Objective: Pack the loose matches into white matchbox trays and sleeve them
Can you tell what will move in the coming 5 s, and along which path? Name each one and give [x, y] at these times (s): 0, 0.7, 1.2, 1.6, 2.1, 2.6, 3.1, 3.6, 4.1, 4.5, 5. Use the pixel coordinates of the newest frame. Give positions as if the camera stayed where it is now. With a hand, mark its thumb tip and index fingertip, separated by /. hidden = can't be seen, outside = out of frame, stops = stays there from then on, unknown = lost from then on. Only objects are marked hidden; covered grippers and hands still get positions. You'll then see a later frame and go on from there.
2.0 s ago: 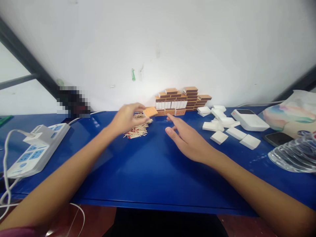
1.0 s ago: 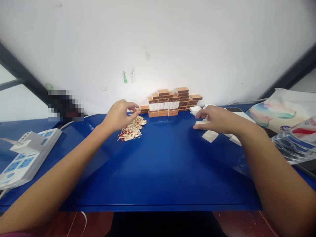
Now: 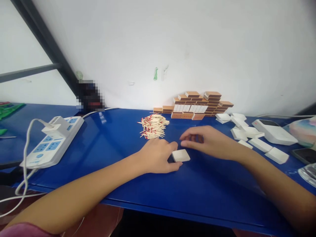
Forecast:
white matchbox tray: [181, 155] [194, 179] [194, 177] [195, 178] [179, 150] [179, 150] [178, 150] [179, 151] [178, 151] [178, 143] [178, 146]
small bunch of red-tipped matches: hidden [158, 136] [159, 141] [186, 136] [179, 143] [178, 148] [177, 150] [177, 150] [177, 146] [177, 143] hidden
left hand: [181, 165]/[173, 153] [191, 189]/[181, 171] [187, 181]/[180, 167] [190, 183]/[199, 170] [180, 159]/[175, 146] [174, 157]/[174, 148] [176, 157]/[174, 150] [176, 157]/[175, 151] [176, 158]/[173, 153] [172, 150]/[172, 143] [175, 151]/[176, 144]
right hand: [180, 145]/[180, 143] [153, 140]/[156, 140] [164, 139]/[167, 141] [188, 135]/[193, 139] [183, 144]/[186, 147] [183, 149]/[187, 153] [177, 152]/[182, 155] [179, 154]/[185, 157] [180, 155]/[184, 159] [185, 144]/[184, 147] [182, 147]/[181, 152]

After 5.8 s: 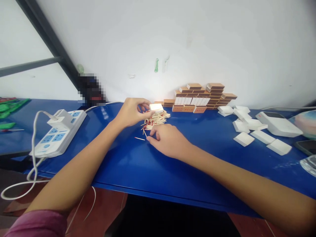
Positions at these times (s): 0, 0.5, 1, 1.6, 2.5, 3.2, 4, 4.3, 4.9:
white matchbox tray: [156, 107] [156, 108] [174, 129] [178, 132] [163, 114] [173, 140] [173, 144] stops
red-tipped match: [140, 138] [140, 138] hidden hidden [140, 139] [172, 141] hidden hidden hidden
pinch of red-tipped matches: [145, 132] [145, 134] [180, 125] [178, 131] hidden hidden hidden hidden hidden
small bunch of red-tipped matches: hidden hidden hidden hidden hidden hidden [162, 129] [171, 131] [172, 143]
left hand: [152, 113]/[153, 109] [152, 114]/[152, 109] [170, 132]/[172, 128] [175, 136]/[178, 130] [160, 119]/[161, 112] [168, 144]/[167, 139] [146, 113]/[141, 116] [149, 113]/[145, 117] [170, 150]/[170, 141]
right hand: [150, 137]/[154, 139] [148, 134]/[151, 138] [185, 127]/[187, 128] [183, 132]/[183, 133] [143, 141]/[147, 141] [177, 136]/[178, 140] [164, 129]/[168, 131] [175, 131]/[179, 135] [178, 143]/[182, 146]

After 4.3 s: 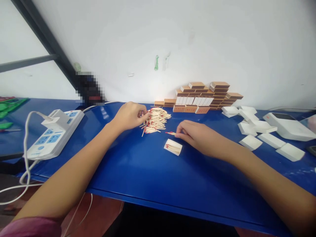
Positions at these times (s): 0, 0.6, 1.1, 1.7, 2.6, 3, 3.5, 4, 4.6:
small bunch of red-tipped matches: [171, 133] [173, 146] [175, 148] [174, 147] [175, 146] [175, 147] [175, 148] [175, 147] hidden
red-tipped match: hidden hidden [192, 149] hidden hidden hidden hidden [192, 148] [177, 144]
left hand: [149, 114]/[144, 118] [170, 154]/[170, 144] [171, 154]/[170, 145] [174, 152]/[166, 145] [175, 154]/[165, 145] [175, 154]/[165, 145] [175, 155]/[164, 146] [174, 153]/[166, 144] [171, 151]/[167, 145]
right hand: [176, 134]/[180, 138] [178, 146]/[183, 150] [183, 141]/[182, 142] [181, 142]/[181, 145] [178, 143]/[181, 146] [176, 144]/[183, 148] [174, 146]/[183, 150] [193, 141]/[194, 143] [181, 142]/[184, 144]

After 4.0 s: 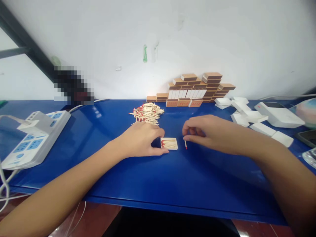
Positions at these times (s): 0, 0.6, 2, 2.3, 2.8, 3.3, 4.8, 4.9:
white matchbox tray: [169, 144] [169, 142] [147, 109] [160, 124] [168, 133] [151, 114] [166, 132] [165, 130]
red-tipped match: [186, 144] [170, 140] hidden hidden hidden hidden hidden hidden
small bunch of red-tipped matches: hidden hidden [145, 134] [169, 123] [168, 131] hidden hidden hidden
small bunch of red-tipped matches: hidden hidden hidden hidden hidden [149, 136] [165, 131] [165, 130]
left hand: [167, 151]/[159, 141] [165, 149]/[160, 142] [143, 116]/[141, 111] [157, 131]/[151, 126] [163, 138]/[160, 131] [147, 120]/[141, 116] [162, 138]/[159, 132] [162, 136]/[159, 130]
right hand: [186, 137]/[187, 138] [174, 138]/[177, 140] [149, 134]/[153, 136] [171, 126]/[175, 128] [175, 131]/[175, 133] [152, 138]/[155, 137] [169, 132]/[172, 133] [170, 132]/[172, 134]

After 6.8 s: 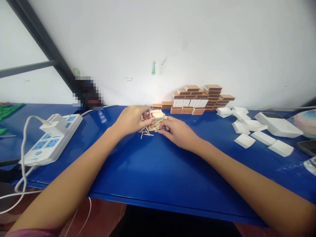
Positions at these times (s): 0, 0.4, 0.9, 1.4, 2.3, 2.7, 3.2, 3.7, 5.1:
white matchbox tray: [157, 114] [159, 118] [168, 126] [158, 114] [160, 113] [158, 113] [168, 125] [176, 131] [174, 128]
pinch of red-tipped matches: hidden [161, 133] [168, 125] hidden hidden hidden hidden hidden hidden
red-tipped match: hidden hidden hidden hidden hidden hidden [182, 127] [176, 131] hidden
red-tipped match: hidden hidden hidden hidden hidden hidden [173, 141] [173, 141] [180, 125]
left hand: [151, 119]/[150, 114] [155, 123]/[153, 117] [164, 132]/[160, 128] [155, 120]/[154, 114] [157, 118]/[157, 112] [154, 118]/[154, 111] [166, 129]/[166, 123] [175, 136]/[176, 129] [172, 134]/[172, 125]
right hand: [161, 131]/[161, 132] [165, 132]/[167, 134] [172, 125]/[173, 126] [166, 129]/[166, 131] [167, 125]/[169, 127] [163, 129]/[165, 131] [189, 126]/[191, 129] [183, 131]/[184, 134] [183, 129]/[183, 133]

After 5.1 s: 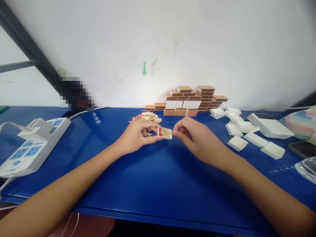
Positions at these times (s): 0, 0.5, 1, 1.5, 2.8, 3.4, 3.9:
white matchbox tray: [165, 133] [159, 121] [161, 126] [165, 127] [159, 120] [147, 110] [156, 121]
small bunch of red-tipped matches: hidden hidden hidden hidden hidden [145, 133] [163, 139]
left hand: [163, 139]/[163, 129] [156, 126]/[155, 116] [157, 131]/[159, 120] [162, 132]/[161, 122] [155, 123]/[154, 116] [145, 113]/[143, 108] [154, 125]/[154, 117]
right hand: [173, 134]/[175, 138] [167, 132]/[167, 130] [176, 123]/[170, 121] [170, 122]/[169, 123] [174, 122]/[173, 125] [144, 133]/[149, 138] [165, 141]/[172, 143]

